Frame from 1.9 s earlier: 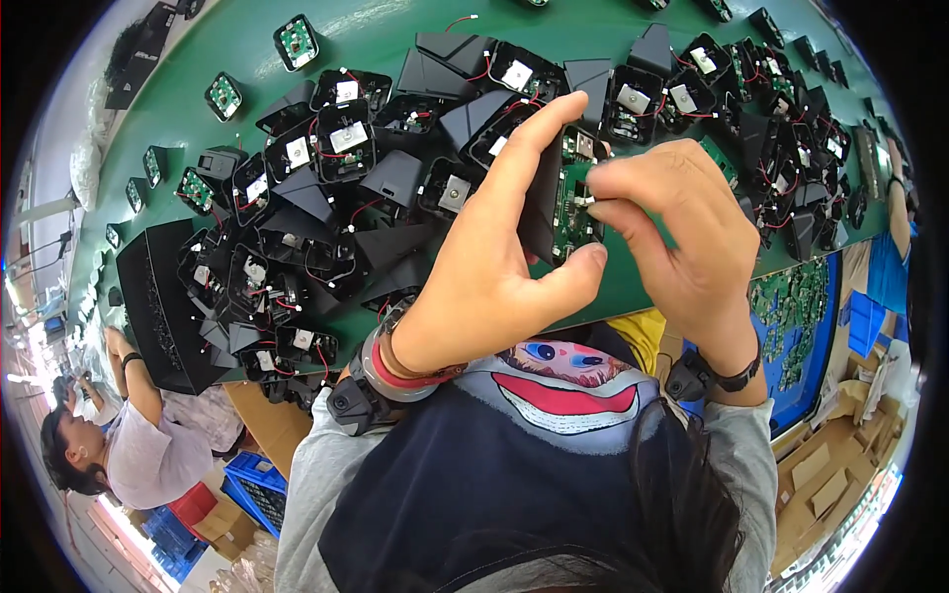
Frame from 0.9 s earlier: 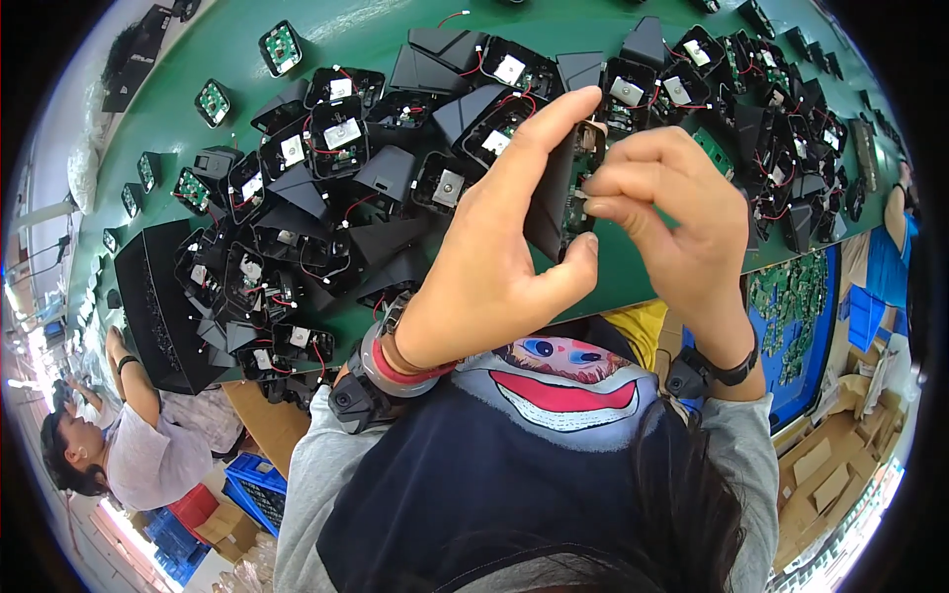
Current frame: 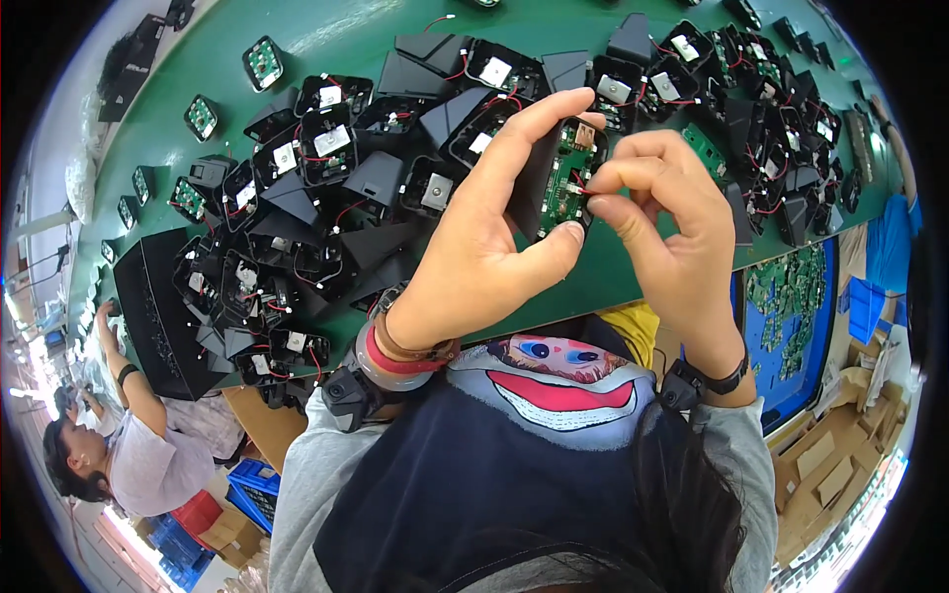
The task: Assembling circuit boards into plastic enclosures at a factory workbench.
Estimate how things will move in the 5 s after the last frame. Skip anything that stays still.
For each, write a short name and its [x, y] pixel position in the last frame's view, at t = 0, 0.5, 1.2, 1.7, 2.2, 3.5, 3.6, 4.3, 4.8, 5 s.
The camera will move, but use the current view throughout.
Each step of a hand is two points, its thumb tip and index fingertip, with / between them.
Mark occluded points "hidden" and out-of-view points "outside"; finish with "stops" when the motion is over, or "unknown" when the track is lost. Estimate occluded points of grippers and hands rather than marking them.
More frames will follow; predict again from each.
black enclosure with green circuit board: [560, 178] [562, 174] [585, 199] [589, 196] [588, 199] [601, 219] [608, 218] [320, 42] [310, 42] [310, 42]
left hand: [574, 234]/[575, 93] [571, 228]/[566, 90] [566, 233]/[604, 134] [554, 195]/[578, 126] [565, 215]/[579, 116] [562, 222]/[602, 142] [563, 222]/[602, 137] [326, 40]/[326, 20] [411, 15]/outside [568, 36]/[542, 4]
right hand: [596, 204]/[600, 186] [585, 196]/[582, 171] [579, 210]/[605, 157] [569, 200]/[599, 177] [581, 236]/[576, 196] [576, 203]/[604, 152] [588, 199]/[605, 148] [645, 231]/[645, 224] [646, 250]/[649, 251] [699, 281]/[696, 281]

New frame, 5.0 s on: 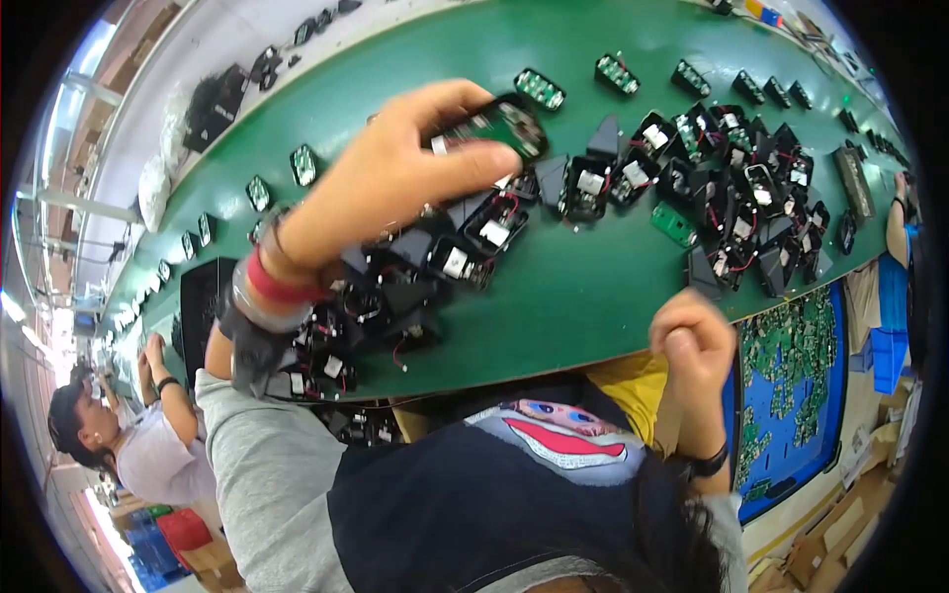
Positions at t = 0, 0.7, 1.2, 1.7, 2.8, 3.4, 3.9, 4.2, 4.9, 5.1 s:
black enclosure with green circuit board: [494, 133] [507, 235] [493, 228] [512, 239] [519, 245] [529, 252] [541, 251] [537, 256] [538, 262] [533, 263]
left hand: [511, 150]/[506, 125] [538, 268]/[539, 193] [527, 272]/[516, 190] [534, 276]/[533, 197] [545, 287]/[543, 209] [555, 283]/[548, 217] [549, 274]/[553, 229] [566, 300]/[539, 213] [550, 307]/[545, 219] [546, 303]/[550, 220]
right hand: [655, 325]/[651, 324] [545, 246]/[539, 229] [553, 253]/[552, 235] [561, 261]/[555, 246] [563, 274]/[566, 259] [568, 252]/[563, 238] [572, 243]/[562, 237] [577, 278]/[579, 258] [563, 285]/[569, 282] [559, 285]/[566, 281]

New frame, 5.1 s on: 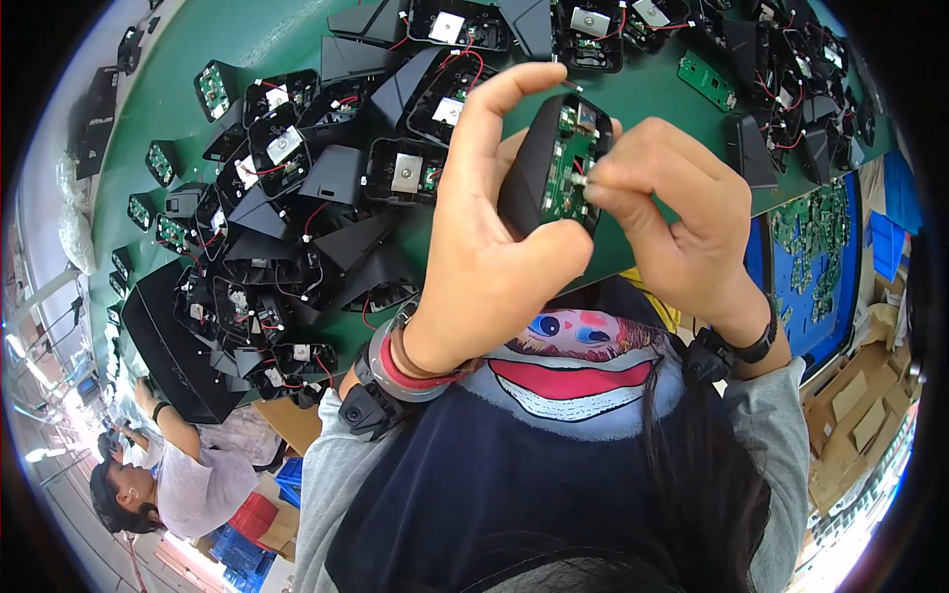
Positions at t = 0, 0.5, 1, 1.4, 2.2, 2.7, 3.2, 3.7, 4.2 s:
black enclosure with green circuit board: [560, 169] [581, 198] [561, 170] [557, 173] [578, 180] [564, 192] [592, 172] [596, 160] [583, 158]
left hand: [580, 225]/[558, 84] [571, 215]/[593, 118] [576, 212]/[570, 77] [573, 218]/[570, 77] [584, 226]/[604, 76] [594, 228]/[622, 98] [598, 212]/[573, 70] [593, 201]/[571, 68] [594, 203]/[575, 72]
right hand: [591, 188]/[603, 181] [619, 224]/[630, 212] [617, 201]/[618, 178] [615, 205]/[620, 176] [628, 214]/[632, 181] [624, 202]/[622, 172] [631, 187]/[626, 156] [606, 174]/[606, 145] [612, 177]/[610, 143]

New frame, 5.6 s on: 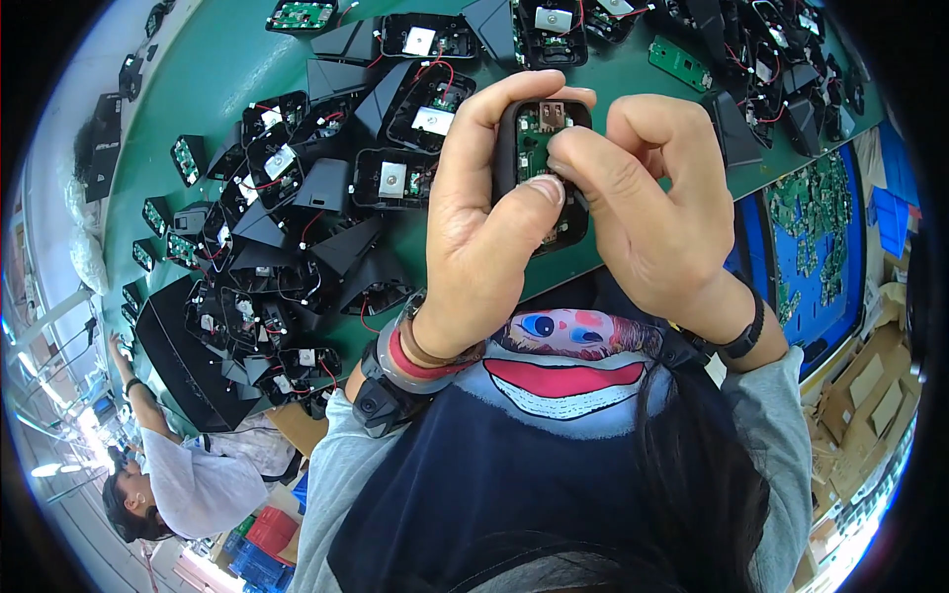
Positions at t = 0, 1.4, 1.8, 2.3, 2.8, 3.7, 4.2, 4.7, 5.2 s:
black enclosure with green circuit board: [544, 170] [245, 93] [243, 81] [185, 122] stops
black enclosure with green circuit board: [302, 15] [302, 15] [302, 15] [302, 15] [170, 142] [512, 97] [526, 109] [510, 110] [507, 113]
left hand: [541, 185]/[542, 80] [240, 92]/[233, 81] [269, 69]/[246, 54] [276, 28]/outside [224, 139]/[195, 61] [517, 143]/[461, 32] [505, 146]/[472, 47] [529, 165]/[464, 41] [557, 173]/[482, 51]
right hand: [569, 157]/[564, 135] [603, 167]/[597, 161] [609, 158]/[604, 152] [605, 159]/[599, 152] [645, 158]/[637, 139] [559, 144]/[540, 125] [586, 116]/[583, 96] [571, 122]/[564, 100] [582, 122]/[562, 100]

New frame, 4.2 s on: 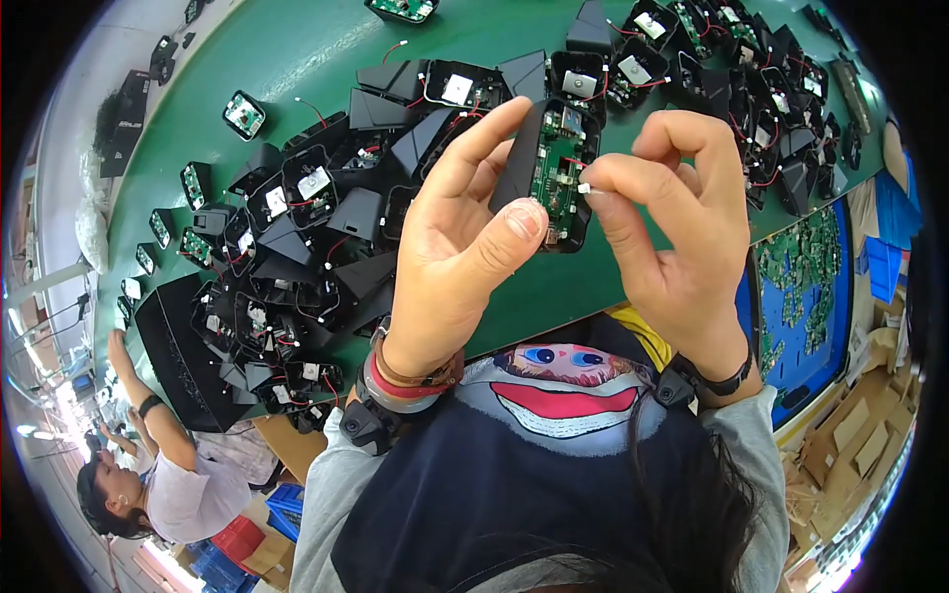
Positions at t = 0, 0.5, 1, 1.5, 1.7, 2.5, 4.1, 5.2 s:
black enclosure with green circuit board: [552, 175] [539, 174] [534, 174] [545, 178] [543, 178] [566, 188] [447, 242] [247, 120]
black enclosure with green circuit board: [400, 7] [400, 7] [400, 7] [400, 7] [400, 7] [400, 7] [400, 7] [402, 83]
left hand: [537, 211]/[511, 111] [554, 227]/[506, 106] [572, 233]/[520, 117] [544, 203]/[519, 119] [580, 231]/[530, 122] [558, 216]/[531, 118] [448, 233]/[403, 146] [438, 102]/[408, 30]
right hand: [600, 186]/[601, 170] [587, 188]/[584, 171] [595, 188]/[581, 169] [601, 196]/[597, 177] [597, 192]/[588, 174] [592, 192]/[593, 174] [631, 196]/[628, 187] [679, 234]/[681, 207]

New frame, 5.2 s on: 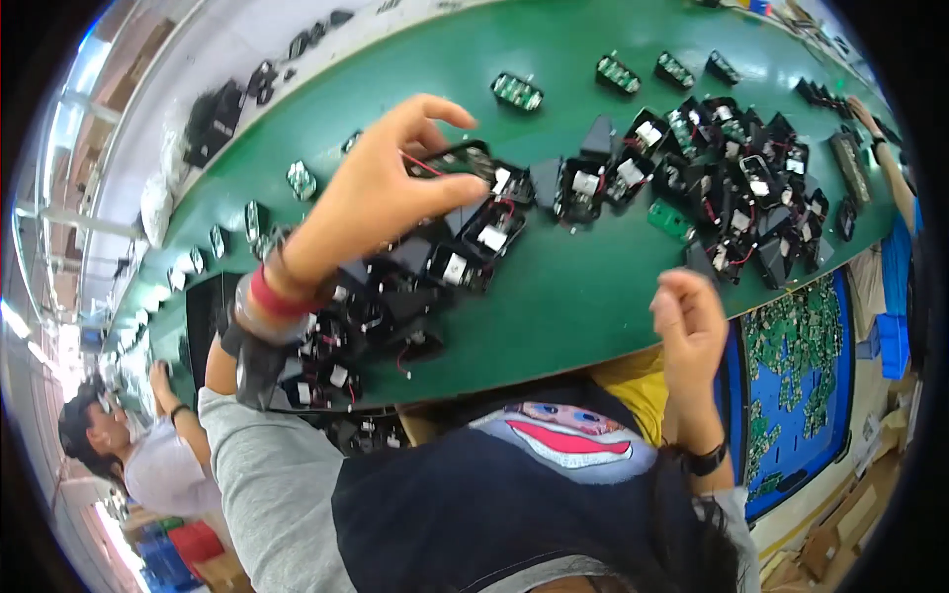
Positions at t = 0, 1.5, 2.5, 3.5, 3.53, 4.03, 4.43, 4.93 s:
black enclosure with green circuit board: [454, 168] [512, 239] [537, 245] [530, 250] [529, 249] [519, 255] [424, 166] [401, 130]
left hand: [474, 184]/[462, 130] [541, 287]/[510, 178] [568, 297]/[531, 184] [534, 259]/[526, 192] [533, 258]/[527, 194] [522, 254]/[520, 210] [429, 179]/[436, 139] [439, 125]/[475, 87]
right hand: [652, 298]/[655, 276] [559, 250]/[548, 230] [573, 258]/[573, 244] [552, 258]/[565, 226] [553, 256]/[571, 223] [543, 263]/[549, 236] [656, 305]/[656, 299] [656, 308]/[659, 308]

